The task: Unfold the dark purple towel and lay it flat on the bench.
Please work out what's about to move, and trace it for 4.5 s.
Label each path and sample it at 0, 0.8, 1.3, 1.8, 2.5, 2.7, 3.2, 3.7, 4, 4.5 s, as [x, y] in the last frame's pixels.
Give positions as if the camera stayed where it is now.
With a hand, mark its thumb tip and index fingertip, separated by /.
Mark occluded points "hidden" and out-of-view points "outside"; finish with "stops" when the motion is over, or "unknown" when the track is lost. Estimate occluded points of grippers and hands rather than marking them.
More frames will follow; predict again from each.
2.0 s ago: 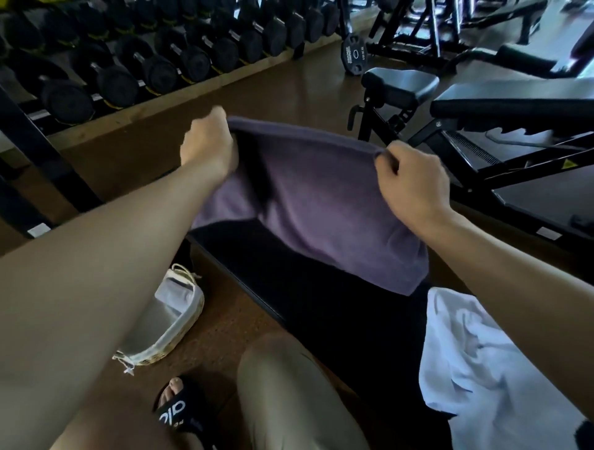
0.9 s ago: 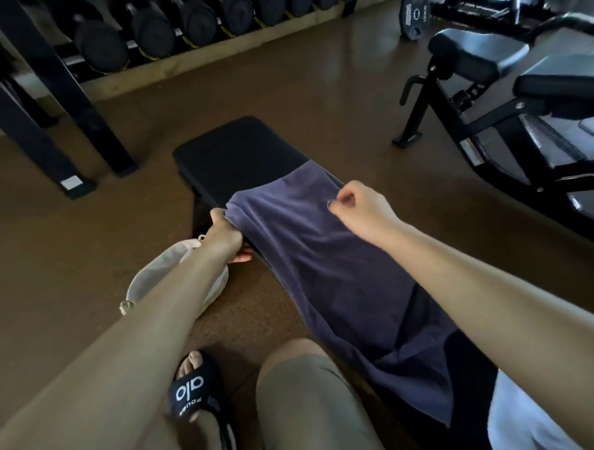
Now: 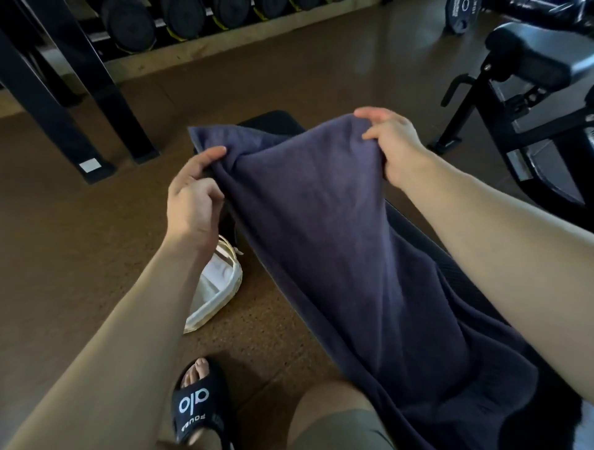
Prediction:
dark purple towel: [367, 283] [361, 278] [357, 275] [349, 254] [359, 253] [360, 261] [361, 267] [364, 271] [357, 271] [357, 271]
left hand: [222, 202]/[229, 156] [234, 197]/[221, 177] [245, 198]/[205, 201] [412, 372]/[392, 293] [373, 374]/[365, 295] [361, 324]/[314, 281] [331, 334]/[292, 289] [317, 317]/[287, 284] [326, 270]/[308, 238] [260, 179]/[246, 162]
right hand: [368, 146]/[353, 119] [343, 148]/[335, 131] [333, 154]/[344, 152] [436, 260]/[441, 254] [513, 315]/[526, 285] [472, 304]/[482, 270] [383, 420]/[395, 399] [382, 373]/[385, 352] [350, 281]/[348, 250] [306, 160]/[312, 144]

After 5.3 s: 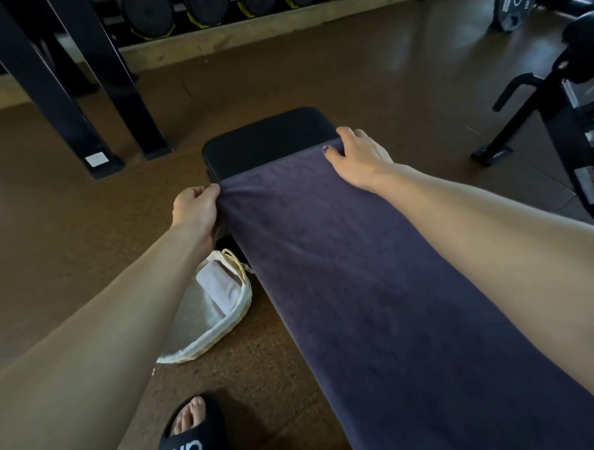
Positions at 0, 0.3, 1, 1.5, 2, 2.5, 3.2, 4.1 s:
dark purple towel: [385, 306] [384, 308] [407, 322] stops
left hand: [217, 187]/[219, 190] [208, 191]/[195, 182] [319, 205]/[297, 174] [318, 206]/[296, 175] [437, 342]/[415, 282] [486, 445]/[449, 350] outside outside
right hand: [328, 145]/[339, 127] [324, 149]/[337, 130] [310, 180]/[308, 153] [364, 220]/[356, 192] [513, 389]/[514, 335] outside outside outside

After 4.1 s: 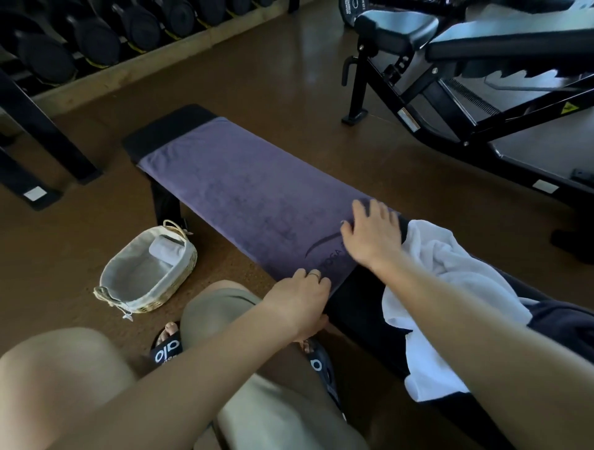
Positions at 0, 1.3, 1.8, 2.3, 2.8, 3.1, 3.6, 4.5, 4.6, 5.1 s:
dark purple towel: [265, 199] [267, 198] [267, 197] [264, 195] [264, 195] [264, 195] [264, 195] [267, 195] [265, 195] [252, 185]
left hand: [327, 311]/[321, 289] [313, 307]/[309, 307] [318, 298]/[310, 304] [323, 268]/[308, 236] [323, 293]/[301, 236] [319, 312]/[300, 237] [322, 316]/[301, 238] [328, 312]/[302, 241] [341, 303]/[306, 245] [297, 251]/[292, 247]
right hand: [346, 219]/[357, 201] [402, 207]/[405, 210] [398, 205]/[398, 211] [314, 224]/[311, 201] [338, 204]/[346, 184] [359, 206]/[371, 191] [392, 210]/[397, 209] [387, 200]/[384, 198] [377, 188]/[372, 183] [345, 148]/[336, 140]

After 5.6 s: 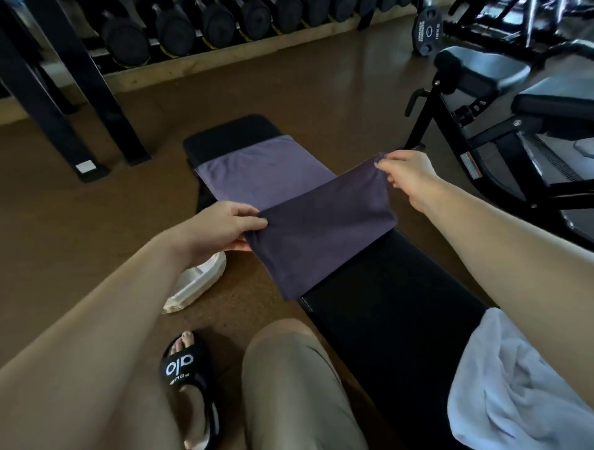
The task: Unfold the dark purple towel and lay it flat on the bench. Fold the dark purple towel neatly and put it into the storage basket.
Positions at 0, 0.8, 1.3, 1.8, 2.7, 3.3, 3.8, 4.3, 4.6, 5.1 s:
dark purple towel: [302, 209] [277, 202] [274, 194] [279, 199] [268, 184] [306, 214] [310, 240] [311, 243] [312, 243] [308, 234]
left hand: [264, 222]/[270, 229] [200, 157]/[206, 167] [195, 145]/[203, 154] [198, 150]/[199, 156] [242, 225]/[244, 221] [241, 244]/[244, 235] [219, 238]/[221, 231] [222, 231]/[224, 237] [228, 239]/[233, 238] [225, 201]/[229, 194]
right hand: [376, 162]/[376, 158] [295, 131]/[296, 138] [305, 117]/[305, 124] [294, 127]/[295, 134] [337, 176]/[352, 188] [393, 252]/[393, 256] [370, 314]/[373, 322] [362, 314]/[367, 326] [393, 227]/[411, 223] [400, 223]/[410, 213]

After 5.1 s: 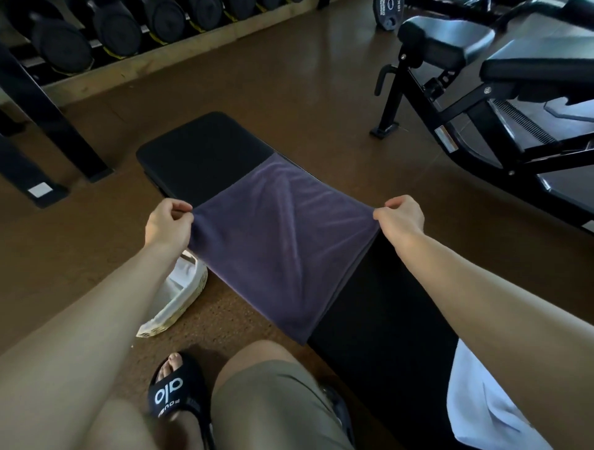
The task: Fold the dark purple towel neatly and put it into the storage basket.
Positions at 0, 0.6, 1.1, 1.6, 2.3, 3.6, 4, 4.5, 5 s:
left hand: [185, 214]/[189, 206] [296, 252]/[289, 222] [298, 273]/[297, 239] [297, 257]/[295, 230] [294, 241]/[286, 212] [258, 219]/[255, 196] stops
right hand: [378, 212]/[387, 200] [313, 272]/[314, 242] [369, 237]/[392, 220] [385, 224]/[394, 220] [397, 219]/[410, 208] [300, 208]/[303, 190] [281, 193]/[286, 174] [262, 174]/[256, 159] [295, 187]/[306, 169]

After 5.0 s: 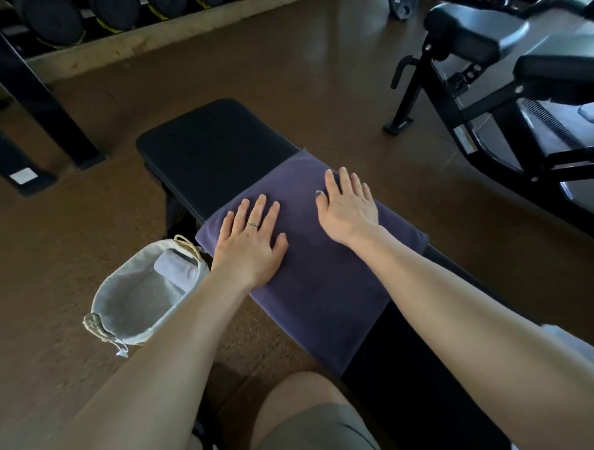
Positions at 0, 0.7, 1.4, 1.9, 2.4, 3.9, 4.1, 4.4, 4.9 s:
dark purple towel: [314, 255] [314, 255] [312, 241] [330, 246] [343, 253] [338, 249] [340, 245] [346, 252] [336, 242]
left hand: [281, 229]/[274, 198] [319, 249]/[309, 215] [371, 367]/[349, 317] [371, 357]/[354, 305] [353, 372]/[363, 325] [352, 350]/[377, 331] [366, 354]/[355, 342] [349, 339]/[354, 346] [262, 247]/[265, 268]
right hand: [321, 191]/[332, 170] [387, 238]/[400, 215] [420, 229]/[441, 209] [442, 212]/[451, 196] [459, 223]/[472, 209] [457, 227]/[465, 206] [460, 226]/[459, 204] [467, 229]/[459, 213] [423, 197]/[414, 195]

